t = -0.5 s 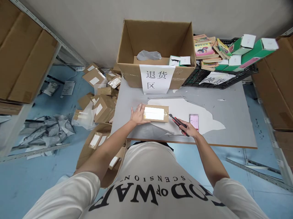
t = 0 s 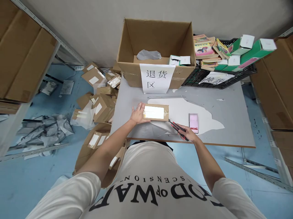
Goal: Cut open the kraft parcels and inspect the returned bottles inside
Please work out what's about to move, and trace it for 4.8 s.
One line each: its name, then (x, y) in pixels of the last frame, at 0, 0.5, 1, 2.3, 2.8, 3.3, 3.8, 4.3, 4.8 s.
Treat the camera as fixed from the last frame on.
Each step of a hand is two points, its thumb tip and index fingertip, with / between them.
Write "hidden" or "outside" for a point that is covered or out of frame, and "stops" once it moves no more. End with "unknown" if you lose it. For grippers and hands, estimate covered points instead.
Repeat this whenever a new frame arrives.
red and black utility knife: (178, 129) (182, 120) (163, 112) (143, 112) (150, 111) (162, 113) (177, 114) (188, 118) (180, 118)
left hand: (150, 121)/(144, 104) (150, 121)/(145, 105) (148, 129)/(149, 118) stops
right hand: (178, 130)/(175, 124) (182, 125)/(184, 114) (170, 116)/(165, 107) (153, 112)/(144, 109) (160, 112)/(151, 110) (172, 113)/(162, 112) (192, 115)/(179, 113) (195, 126)/(189, 116) (178, 127)/(176, 117)

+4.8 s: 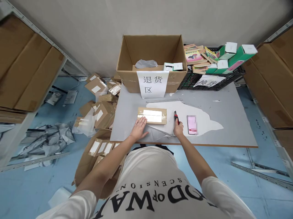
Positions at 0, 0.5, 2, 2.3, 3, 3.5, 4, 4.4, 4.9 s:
red and black utility knife: (176, 119) (171, 118) (143, 124) stops
right hand: (176, 129)/(174, 119) (170, 126)/(173, 120) (154, 115)/(152, 109) (154, 115)/(152, 109) (155, 107)/(156, 107) (155, 101)/(160, 104) (158, 102)/(159, 99) (158, 112)/(159, 104) (156, 123)/(156, 115)

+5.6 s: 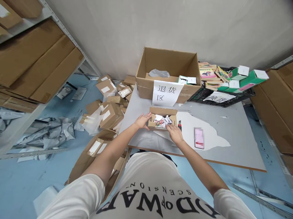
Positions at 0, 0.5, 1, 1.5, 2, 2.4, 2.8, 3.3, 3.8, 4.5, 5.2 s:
left hand: (149, 130)/(153, 115) (147, 129)/(152, 115) (151, 126)/(153, 116) (158, 127)/(149, 114) (153, 123)/(148, 116) (143, 123)/(145, 120) (143, 123)/(145, 122) (147, 122)/(147, 121) stops
right hand: (170, 130)/(166, 127) (168, 139)/(163, 132) (165, 141)/(165, 131) (170, 127)/(176, 119) (176, 126)/(176, 123) (182, 125)/(181, 126) (180, 126)/(179, 127) (167, 122)/(165, 118) (152, 127)/(151, 125) (153, 126)/(151, 123) (157, 128)/(154, 119)

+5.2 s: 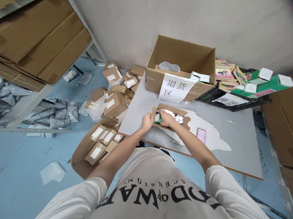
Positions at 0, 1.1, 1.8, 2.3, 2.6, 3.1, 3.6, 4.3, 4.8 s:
small kraft parcel: (171, 118) (166, 113) stops
green and pink product box: (158, 119) (162, 113) (173, 106) (182, 101) (184, 107) (182, 122) (180, 130) (188, 129) (185, 132)
left hand: (152, 116)/(154, 115) (148, 113)/(150, 112) (149, 112)/(148, 110) (162, 119)/(158, 114) (169, 105)/(177, 110) (181, 116)/(179, 109) (182, 128)/(181, 114) (183, 138)/(186, 122) (183, 140)/(184, 124)
right hand: (162, 123)/(159, 114) (167, 119)/(165, 107) (180, 112)/(179, 98) (193, 110)/(195, 94) (194, 119)/(203, 105) (195, 141)/(194, 127) (184, 132)/(185, 121) (186, 138)/(189, 127) (185, 139)/(187, 127)

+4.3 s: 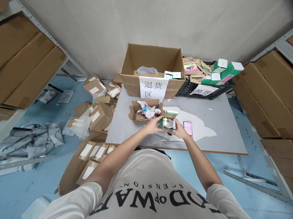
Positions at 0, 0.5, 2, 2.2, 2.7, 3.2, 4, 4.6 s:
left hand: (164, 132)/(165, 117) (165, 134)/(164, 119) (163, 121)/(164, 120) (162, 118)/(163, 120) (161, 121)/(164, 120) (162, 126)/(164, 119) (162, 126)/(164, 119) (163, 133)/(165, 119)
right hand: (169, 132)/(170, 121) (169, 134)/(169, 122) (170, 131)/(173, 119) (172, 129)/(173, 121) (170, 128)/(168, 123) (170, 128)/(168, 122) (170, 127)/(169, 122) (163, 128)/(167, 125)

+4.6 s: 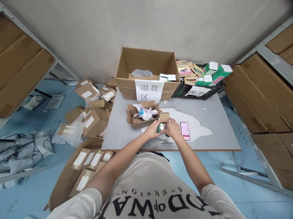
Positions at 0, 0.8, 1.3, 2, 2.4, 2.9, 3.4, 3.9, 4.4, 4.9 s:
green and pink product box: (163, 127) (163, 127) (162, 127) (162, 126) (161, 127) (161, 127) (168, 135) stops
light green bottle: (163, 127) (164, 127) (163, 126) (165, 125) (167, 123) (173, 117) (171, 119) (170, 122) (170, 122) (167, 120)
left hand: (161, 136)/(163, 122) (161, 134)/(163, 121) (162, 135)/(162, 120) (161, 134)/(162, 120) (163, 134)/(162, 119) (164, 138)/(160, 120) (170, 130)/(166, 117) (168, 131)/(167, 122) (167, 130)/(169, 124) (169, 134)/(161, 119)
right hand: (161, 131)/(165, 127) (163, 131)/(166, 125) (162, 130)/(166, 126) (167, 128)/(169, 124) (175, 123)/(173, 111) (180, 115)/(179, 103) (175, 101)/(171, 100) (179, 104)/(170, 102) (181, 104)/(169, 102) (172, 104)/(171, 103)

